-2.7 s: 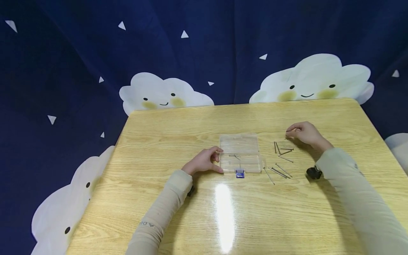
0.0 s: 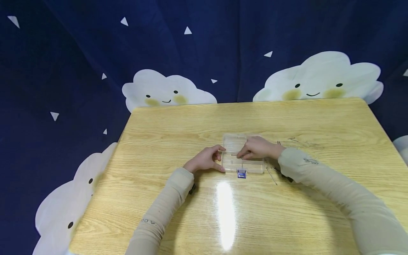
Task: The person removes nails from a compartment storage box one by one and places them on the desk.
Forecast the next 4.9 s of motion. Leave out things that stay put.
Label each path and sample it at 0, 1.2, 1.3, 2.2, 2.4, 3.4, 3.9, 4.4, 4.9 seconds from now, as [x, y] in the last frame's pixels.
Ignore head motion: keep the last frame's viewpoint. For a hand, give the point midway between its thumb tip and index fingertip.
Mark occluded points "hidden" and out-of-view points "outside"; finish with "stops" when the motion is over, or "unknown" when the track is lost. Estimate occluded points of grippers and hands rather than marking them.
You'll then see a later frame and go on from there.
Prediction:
small thin metal nail: [239, 157] [239, 157] [239, 157] [230, 157] [231, 157] [235, 157] [245, 151] [270, 147] [285, 138]
right hand: [241, 159] [245, 159] [244, 159] [235, 157] [239, 157] [238, 159] [247, 151] [272, 145] [288, 134]

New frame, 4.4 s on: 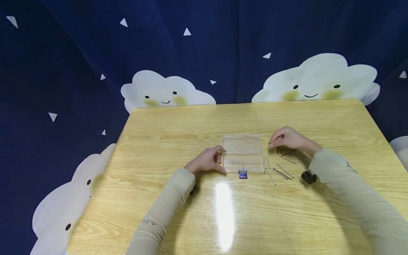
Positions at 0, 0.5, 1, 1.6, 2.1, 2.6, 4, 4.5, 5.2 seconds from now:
small thin metal nail: [268, 147] [284, 138] stops
right hand: [270, 146] [286, 134] [281, 134] [250, 146] [239, 159] [233, 161] stops

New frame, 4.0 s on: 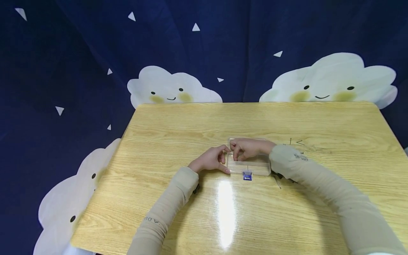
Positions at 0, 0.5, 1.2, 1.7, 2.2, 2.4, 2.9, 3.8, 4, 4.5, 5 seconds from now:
small thin metal nail: [235, 160] [237, 159] [238, 159] [249, 152] [289, 140] [294, 140] [295, 141] stops
right hand: [239, 162] [240, 161] [240, 160] [252, 152] [290, 139] [295, 139] [281, 137] [244, 155] [242, 158] [241, 161] [240, 162]

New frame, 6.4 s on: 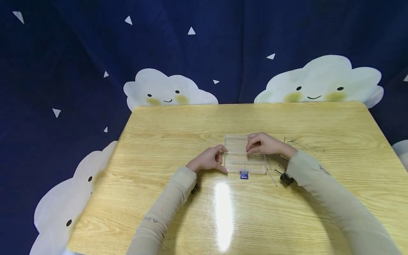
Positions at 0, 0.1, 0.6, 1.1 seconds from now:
small thin metal nail: [247, 154] [250, 154] [275, 148] [289, 138]
right hand: [250, 152] [253, 151] [277, 144] [292, 136]

